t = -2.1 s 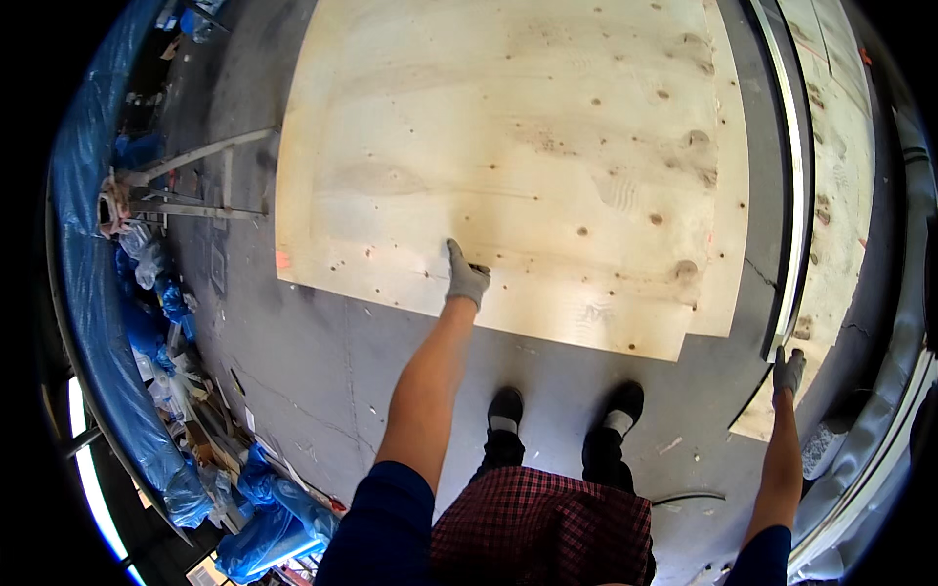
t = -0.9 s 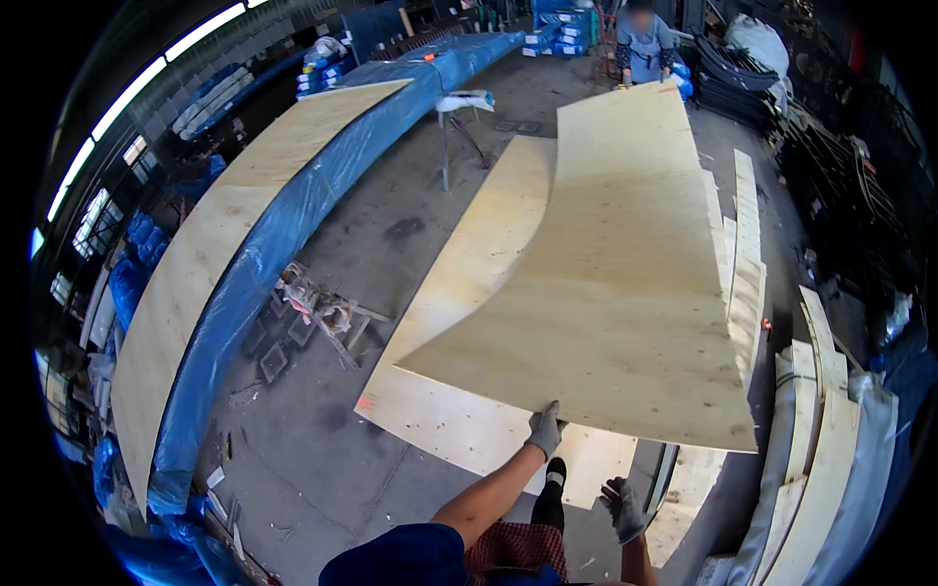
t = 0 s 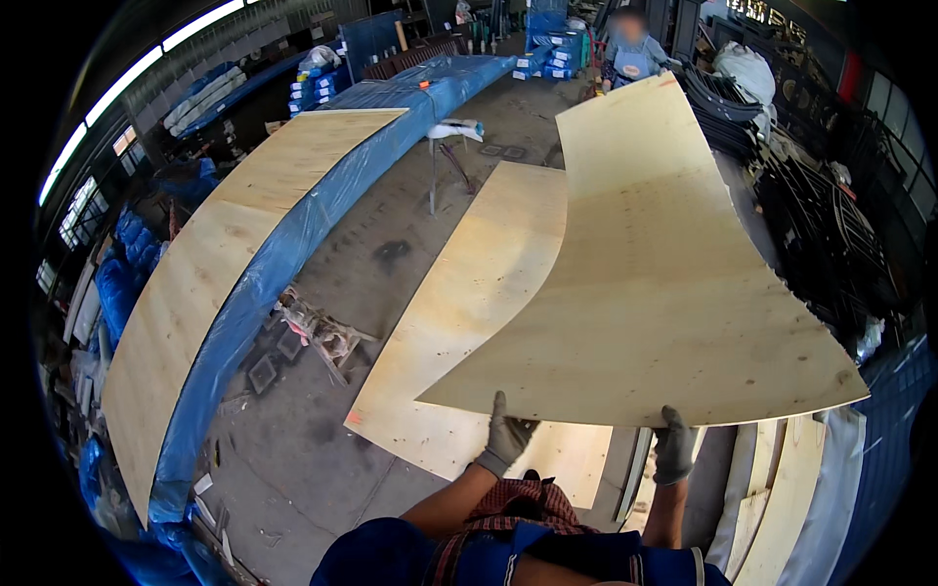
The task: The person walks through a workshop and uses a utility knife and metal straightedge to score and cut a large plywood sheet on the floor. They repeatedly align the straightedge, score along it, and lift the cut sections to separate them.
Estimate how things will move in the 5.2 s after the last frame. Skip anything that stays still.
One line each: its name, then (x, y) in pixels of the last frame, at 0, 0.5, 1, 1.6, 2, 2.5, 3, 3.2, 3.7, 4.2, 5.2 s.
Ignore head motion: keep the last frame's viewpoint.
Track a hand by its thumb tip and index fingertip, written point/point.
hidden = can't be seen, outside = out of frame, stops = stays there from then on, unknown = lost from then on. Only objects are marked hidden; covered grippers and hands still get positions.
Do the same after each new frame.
large plywood sheet: (652, 256) (547, 212) (390, 102) (333, 86) (342, 71) (356, 67) (357, 84) (361, 77) (390, 60) (386, 60) (439, 53)
left hand: (509, 393)/(532, 391) (460, 333)/(461, 323) (299, 138)/(313, 129) (260, 92)/(267, 88) (262, 73)/(269, 72) (251, 100)/(261, 98) (298, 124)/(297, 123) (293, 103)/(292, 102) (305, 88)/(305, 86) (291, 88)/(295, 88) (317, 39)/(310, 35)
right hand: (671, 413)/(681, 395) (711, 387)/(705, 377) (599, 260)/(589, 234) (483, 178)/(483, 158) (442, 103)/(438, 94) (334, 98)/(331, 100) (357, 146)/(355, 143) (460, 115)/(444, 113) (447, 68)/(446, 70) (404, 67)/(404, 63) (421, 82)/(426, 80)

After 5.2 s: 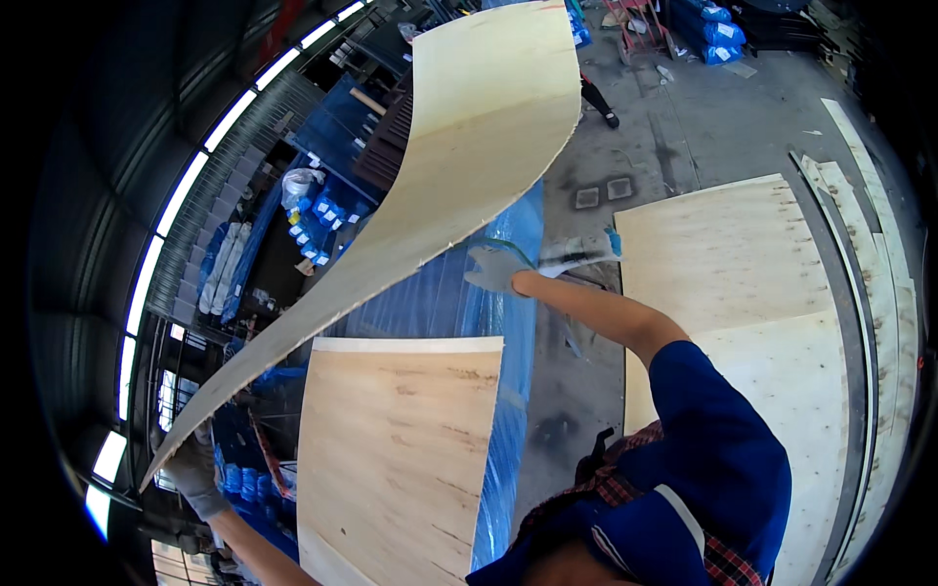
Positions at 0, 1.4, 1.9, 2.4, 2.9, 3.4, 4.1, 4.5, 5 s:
large plywood sheet: (454, 176) (447, 232) (444, 250) (422, 267) (401, 284) (421, 269) (397, 300) (400, 319) (416, 331)
orange tape measure: hidden (584, 308) (535, 294) (507, 288) (491, 321) (502, 316) (534, 321) (491, 399) (503, 442)
left hand: (185, 423)/(172, 409) (355, 516)/(366, 510) (402, 513)/(406, 516) (367, 525)/(376, 525) (385, 542)/(397, 548) (405, 521)/(411, 522) (409, 511)/(394, 523) (409, 507)/(396, 520) (416, 510)/(405, 526)
right hand: (467, 276)/(470, 252) (590, 286)/(582, 308) (542, 270)/(533, 289) (513, 258)/(515, 290) (490, 291)/(492, 320) (491, 292)/(501, 319) (529, 295)/(530, 315) (483, 382)/(486, 397) (485, 430)/(487, 434)

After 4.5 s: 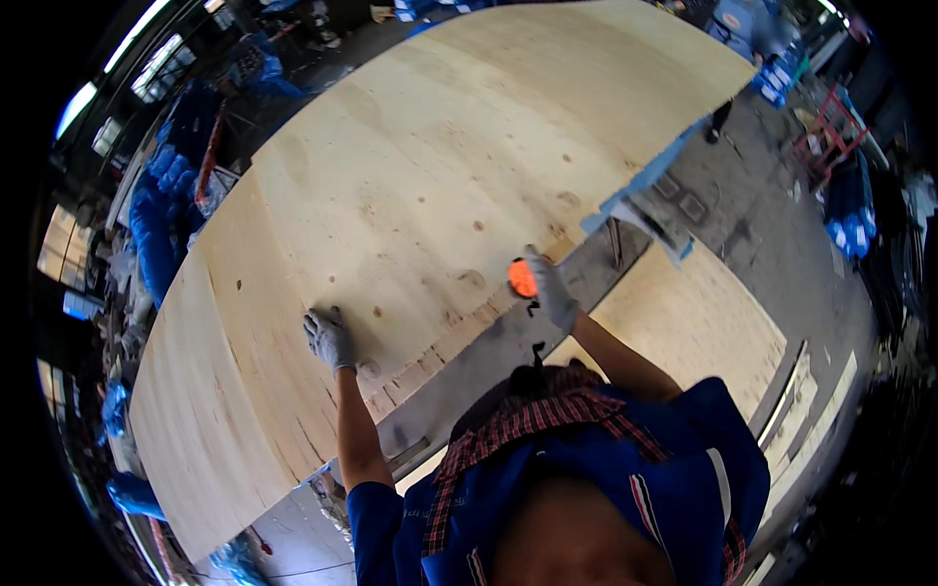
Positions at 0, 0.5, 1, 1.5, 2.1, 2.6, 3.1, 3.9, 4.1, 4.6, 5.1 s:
large plywood sheet: (476, 125) (479, 148) (487, 143) (517, 127) (510, 130) (482, 158) (424, 190) stops
orange tape measure: (523, 278) (509, 331) (533, 307) (535, 329) (558, 328) (504, 313) (565, 456) (478, 568) (451, 575) outside outside
left hand: (334, 310)/(310, 313) (338, 317)/(314, 325) (339, 322)/(310, 328) (348, 339)/(318, 338) (363, 339)/(345, 350) (360, 357)/(329, 364) (501, 474)/(477, 472) (547, 554)/(550, 554) (527, 557)/(529, 551) outside/(545, 583) outside
right hand: (532, 258)/(519, 272) (505, 307)/(497, 309) (542, 277)/(523, 284) (530, 299)/(519, 290) (547, 301)/(543, 320) (491, 283)/(472, 294) (541, 465)/(569, 460) (460, 578)/(468, 577) (433, 585)/(447, 585) outside outside

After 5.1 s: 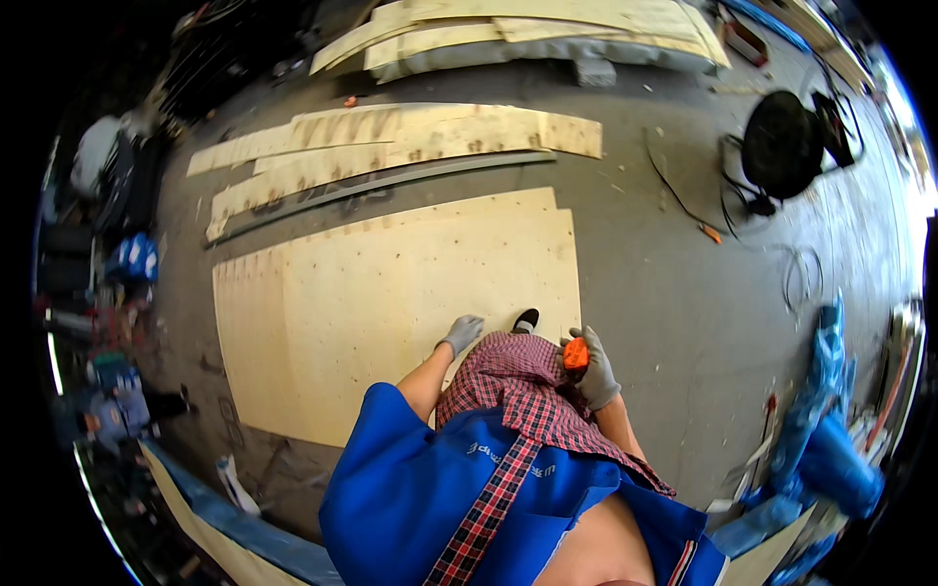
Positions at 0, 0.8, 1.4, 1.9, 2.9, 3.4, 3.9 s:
orange tape measure: (575, 355) (655, 187) (633, 239) (622, 225) (605, 204) stops
long narrow plywood strip: (381, 155) (381, 155) (381, 155) (381, 155) (437, 129) (438, 156) (447, 189)
left hand: (480, 323)/(480, 325) (627, 337)/(629, 344) (635, 322)/(636, 322) (611, 294)/(615, 292) (554, 258)/(542, 265) stops
right hand: (592, 330)/(572, 332) (640, 175)/(645, 183) (625, 248)/(626, 243) (603, 225)/(605, 217) (543, 130)/(545, 133) (511, 122)/(515, 125) (551, 207)/(548, 205)

